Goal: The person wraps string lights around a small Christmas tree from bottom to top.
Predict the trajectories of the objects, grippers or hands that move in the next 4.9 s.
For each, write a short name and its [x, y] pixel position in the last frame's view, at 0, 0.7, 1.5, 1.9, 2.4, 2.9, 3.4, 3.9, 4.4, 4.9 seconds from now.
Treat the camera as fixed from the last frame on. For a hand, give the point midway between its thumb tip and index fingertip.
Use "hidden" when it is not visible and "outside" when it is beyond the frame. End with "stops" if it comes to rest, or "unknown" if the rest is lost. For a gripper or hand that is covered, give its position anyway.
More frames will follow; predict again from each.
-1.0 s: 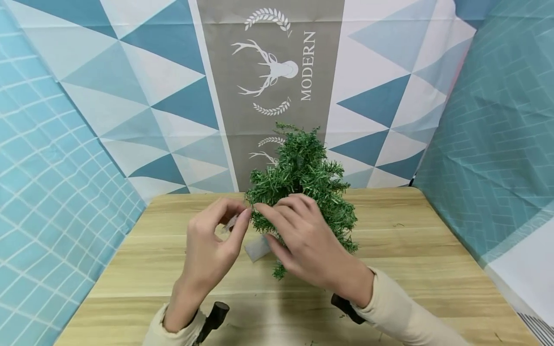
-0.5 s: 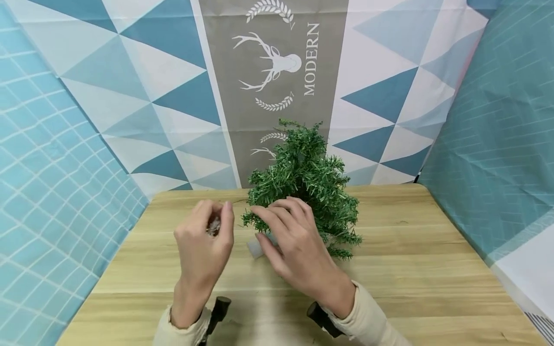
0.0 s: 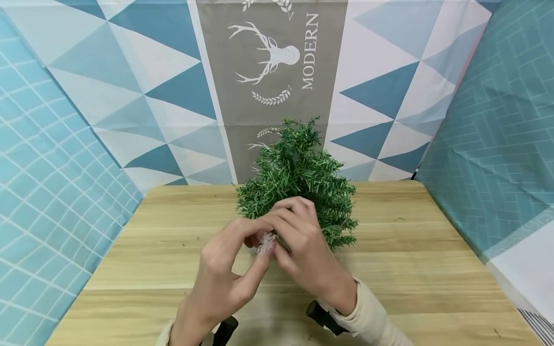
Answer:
string lights with snowflake bulbs: [267, 242] [306, 224] [280, 229] [329, 207] [354, 175] [361, 174] [357, 160] [346, 145] [334, 128] [307, 128]
small green Christmas tree: [299, 187] [302, 192] [300, 194] [300, 194] [301, 196] [304, 197] [307, 196] [305, 199] [307, 200] [303, 204]
left hand: [264, 240] [271, 213] [248, 215] [265, 219] [258, 216] [253, 213] [256, 209] [278, 157] [296, 146] [292, 142]
right hand: [255, 231] [284, 212] [270, 233] [316, 205] [343, 168] [351, 167] [343, 162] [336, 149] [327, 124] [308, 126]

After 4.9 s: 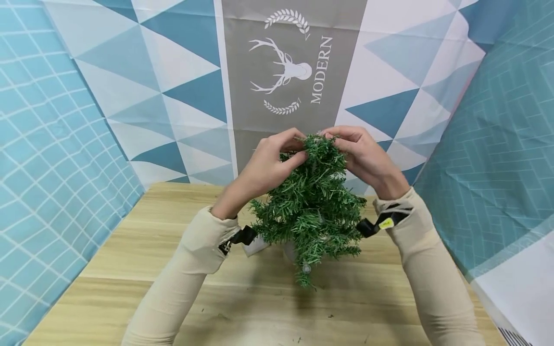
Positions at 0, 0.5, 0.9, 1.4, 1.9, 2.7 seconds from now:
string lights with snowflake bulbs: [320, 137] [317, 144] [324, 151] [313, 151] [315, 145] [299, 168]
small green Christmas tree: [311, 205] [311, 206] [314, 210] [310, 209] [306, 207] [309, 219]
left hand: [305, 149] [308, 150] [296, 153] [303, 151] [283, 161] [297, 135]
right hand: [321, 136] [316, 138] [321, 145] [310, 143] [325, 140] [308, 150]

